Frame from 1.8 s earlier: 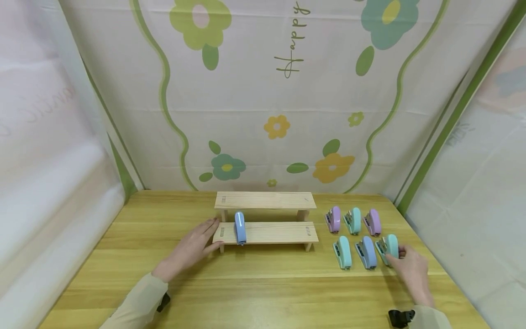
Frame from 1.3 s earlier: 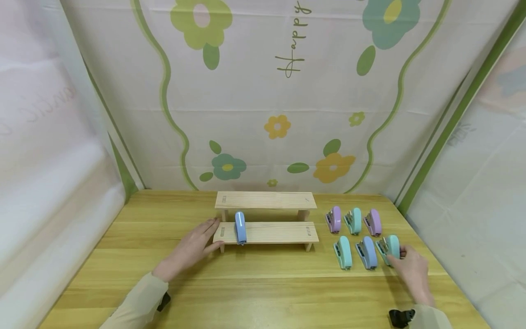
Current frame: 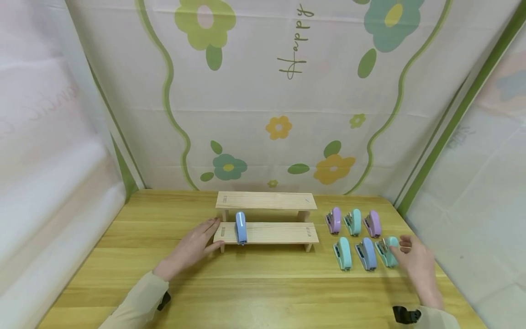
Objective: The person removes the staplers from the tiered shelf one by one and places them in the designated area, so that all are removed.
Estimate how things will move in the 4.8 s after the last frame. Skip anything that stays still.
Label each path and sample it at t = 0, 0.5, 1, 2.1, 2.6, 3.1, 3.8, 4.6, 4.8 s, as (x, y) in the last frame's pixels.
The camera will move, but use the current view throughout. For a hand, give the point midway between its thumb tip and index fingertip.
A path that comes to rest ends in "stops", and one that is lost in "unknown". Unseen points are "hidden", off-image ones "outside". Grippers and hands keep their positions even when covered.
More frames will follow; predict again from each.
right hand: (400, 245) (377, 237) (344, 233) (287, 232) (264, 233) (248, 234) (239, 233) stops

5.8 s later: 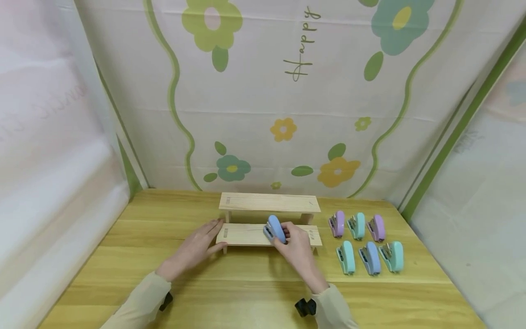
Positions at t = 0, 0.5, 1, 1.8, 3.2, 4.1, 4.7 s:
blue mini stapler: (275, 229) (303, 231) (335, 234) (382, 239) (416, 241) (416, 250) (415, 253)
right hand: (276, 235) (307, 236) (339, 239) (389, 246) (426, 249) (427, 256) (424, 259)

